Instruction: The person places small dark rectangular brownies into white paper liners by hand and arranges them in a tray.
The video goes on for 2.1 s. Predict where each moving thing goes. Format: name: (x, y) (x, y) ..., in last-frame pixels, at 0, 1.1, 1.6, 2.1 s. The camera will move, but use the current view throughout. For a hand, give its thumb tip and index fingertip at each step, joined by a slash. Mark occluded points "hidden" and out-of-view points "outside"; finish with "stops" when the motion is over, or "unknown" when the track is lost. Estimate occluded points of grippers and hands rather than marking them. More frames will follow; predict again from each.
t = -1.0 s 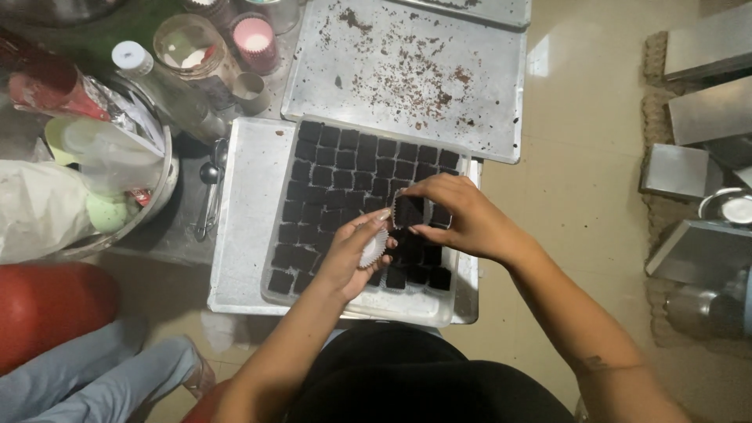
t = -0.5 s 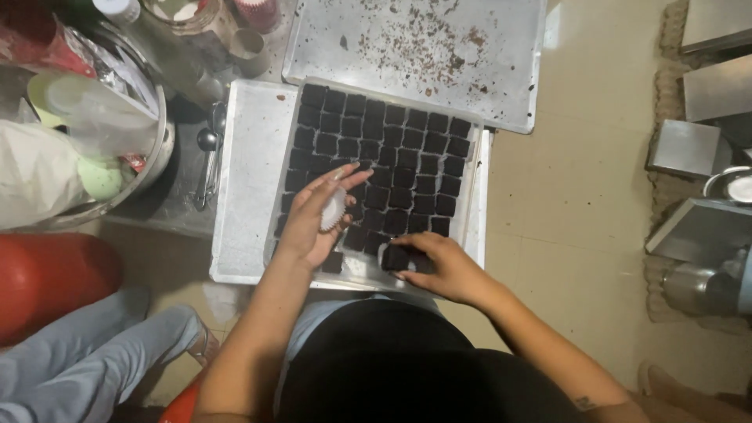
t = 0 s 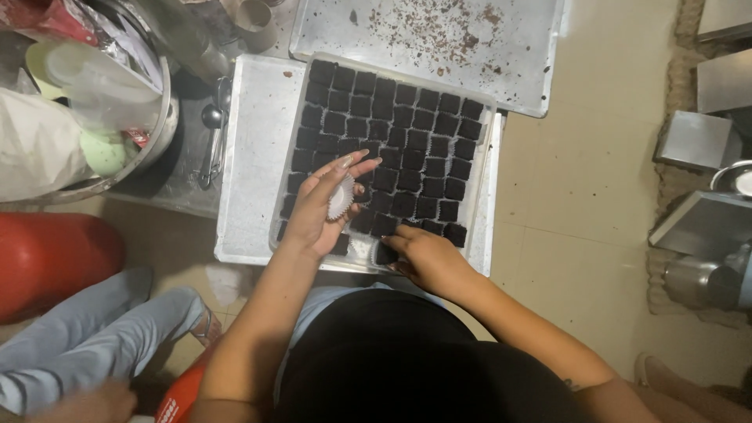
stack of paper liners: (341, 196) (360, 192) (382, 193) (380, 195)
left hand: (345, 162)/(359, 153) (345, 165)/(374, 153) (376, 173)/(385, 158) (371, 168)/(383, 157)
right hand: (397, 269)/(388, 245) (385, 234)/(386, 208) (381, 216)/(396, 215) (432, 192)/(432, 188)

